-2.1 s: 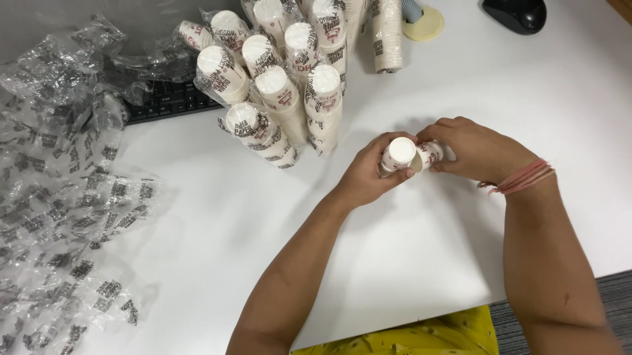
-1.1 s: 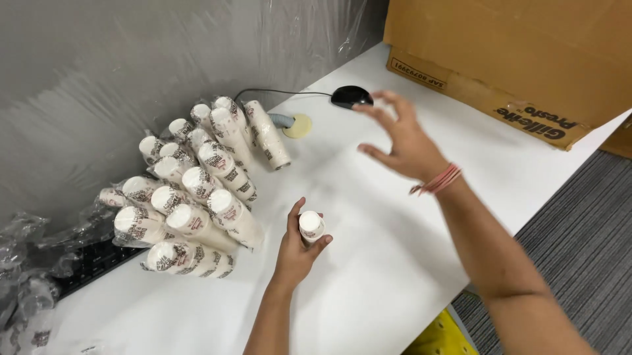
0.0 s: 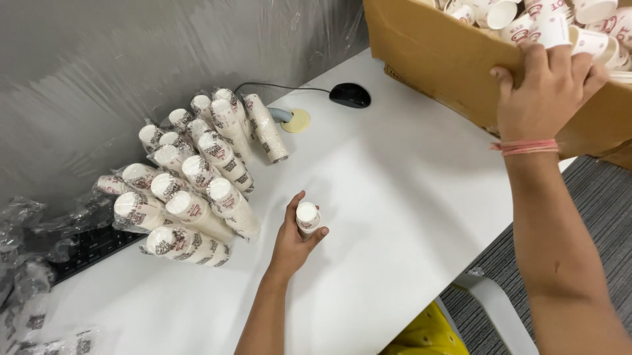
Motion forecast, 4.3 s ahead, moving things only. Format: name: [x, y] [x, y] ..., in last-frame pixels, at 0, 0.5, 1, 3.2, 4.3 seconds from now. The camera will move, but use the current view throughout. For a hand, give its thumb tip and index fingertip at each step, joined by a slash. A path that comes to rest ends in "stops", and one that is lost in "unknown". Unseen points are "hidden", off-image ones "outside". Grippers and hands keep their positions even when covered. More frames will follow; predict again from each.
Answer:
stack of nested paper cups: [308, 218] [308, 220] [328, 220] stops
cardboard box of paper cups: [504, 69] [537, 90] [587, 81] [542, 118] [571, 70]
left hand: [328, 228]/[304, 193] [332, 236]/[294, 193] [535, 106]/[544, 56] [476, 108]/[479, 90] [577, 85]/[595, 67]
right hand: [506, 85]/[526, 67] [480, 125]/[492, 108] [523, 134]/[506, 101] [560, 130]/[550, 123] [560, 131]/[556, 127]

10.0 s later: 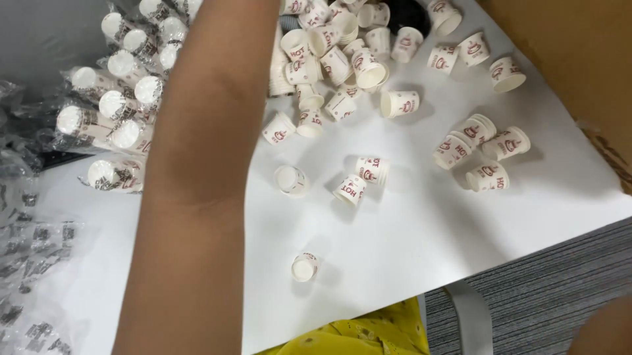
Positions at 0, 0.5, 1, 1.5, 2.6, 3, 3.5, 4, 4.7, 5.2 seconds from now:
small white paper cup: [304, 267] [304, 267] [307, 257] [266, 216] [255, 203] [250, 198] [237, 200] stops
white paper cup printed HOT: [350, 189] [350, 189] [350, 189] [344, 150] [311, 140] stops

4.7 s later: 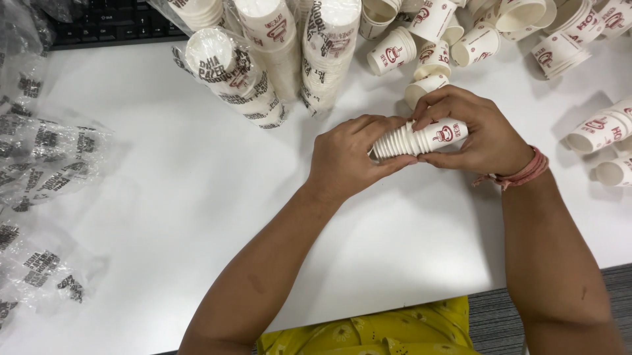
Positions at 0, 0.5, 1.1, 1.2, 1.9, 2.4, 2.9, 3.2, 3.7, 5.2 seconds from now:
stack of nested paper cups: [419, 138] [421, 136] [420, 128] [419, 128] [418, 123] [419, 122] [424, 113] stops
left hand: [417, 163]/[398, 123] [418, 165]/[390, 115] [401, 151]/[398, 108] [398, 149]/[398, 108] [405, 146]/[399, 107] [406, 148]/[401, 105] [405, 145]/[395, 103] [406, 149]/[395, 107] [402, 149]/[396, 107] [393, 150]/[399, 104]
right hand: [423, 162]/[418, 125] [425, 162]/[424, 126] [416, 153]/[430, 115] [414, 153]/[428, 115] [412, 151]/[447, 100] [413, 150]/[444, 103] [419, 147]/[471, 85] [417, 149]/[473, 89] [416, 151]/[472, 96] [410, 147]/[485, 92]

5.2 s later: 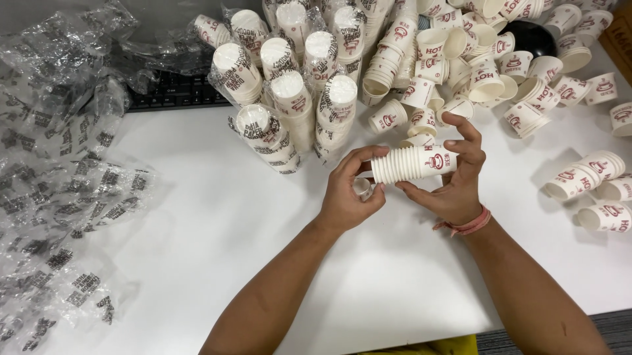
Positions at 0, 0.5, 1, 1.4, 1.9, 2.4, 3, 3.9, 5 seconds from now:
stack of nested paper cups: [413, 163] [412, 156] [378, 160] [400, 169] [383, 187] [378, 190] [392, 177] [401, 181] [398, 184]
small white paper cup: [361, 187] [361, 187] [361, 187] [352, 176] [362, 188] [379, 184] hidden hidden hidden
white paper cup printed HOT: [418, 142] [418, 142] [418, 142] [418, 142] [418, 142] [418, 142] [444, 154] [401, 176] hidden
white paper cup with red print: hidden hidden hidden hidden [429, 118] [429, 118] [429, 118] [429, 118] [438, 167]
left hand: [383, 188]/[385, 151] [387, 182]/[383, 146] [388, 188]/[381, 161] [367, 161]/[354, 142] [353, 200]/[337, 168] [396, 190]/[380, 170] [402, 196]/[391, 155] [410, 202]/[398, 163] [409, 204]/[400, 165]
right hand: [398, 185]/[446, 142] [401, 180]/[448, 135] [398, 187]/[397, 154] [399, 193]/[407, 135] [388, 214]/[369, 155] [406, 190]/[389, 172] [423, 160]/[434, 142] [421, 146]/[425, 120] [444, 173]/[465, 151]

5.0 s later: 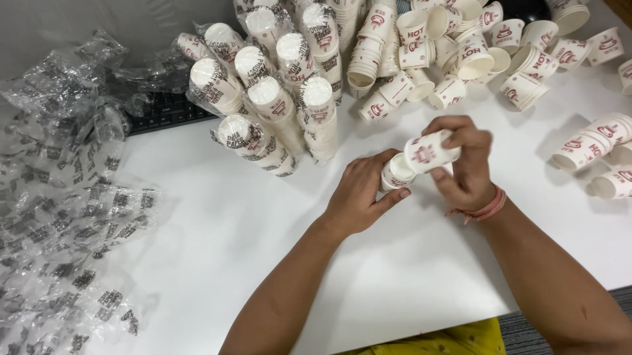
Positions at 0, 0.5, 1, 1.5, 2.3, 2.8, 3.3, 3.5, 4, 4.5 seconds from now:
stack of nested paper cups: [397, 173] [399, 173] [400, 171] [398, 174] [387, 164] [390, 157] [398, 160] [404, 160] [389, 161] [393, 165]
white paper cup with red print: [432, 151] [403, 169] [404, 167] hidden hidden hidden hidden hidden hidden hidden
white paper cup with red print: [447, 94] [447, 94] [460, 98] [404, 169] hidden hidden hidden hidden hidden hidden
wide white paper cup with red print: hidden hidden [459, 65] [459, 65] [480, 60] [434, 111] [427, 153] [428, 152] [407, 155] [396, 159]
left hand: [409, 192]/[397, 154] [408, 195]/[393, 147] [405, 189]/[397, 152] [405, 193]/[393, 152] [396, 189]/[383, 140] [373, 178]/[366, 129] [377, 177]/[369, 143] [386, 179]/[377, 141] [376, 176]/[382, 145] [392, 184]/[386, 147]
right hand: [439, 157]/[457, 131] [443, 124]/[440, 94] [444, 108]/[460, 92] [395, 194]/[382, 164] [457, 81]/[466, 66] [421, 129]/[433, 89] [405, 182]/[407, 140] [413, 174]/[408, 138] [397, 176]/[393, 156] [400, 179]/[397, 162]

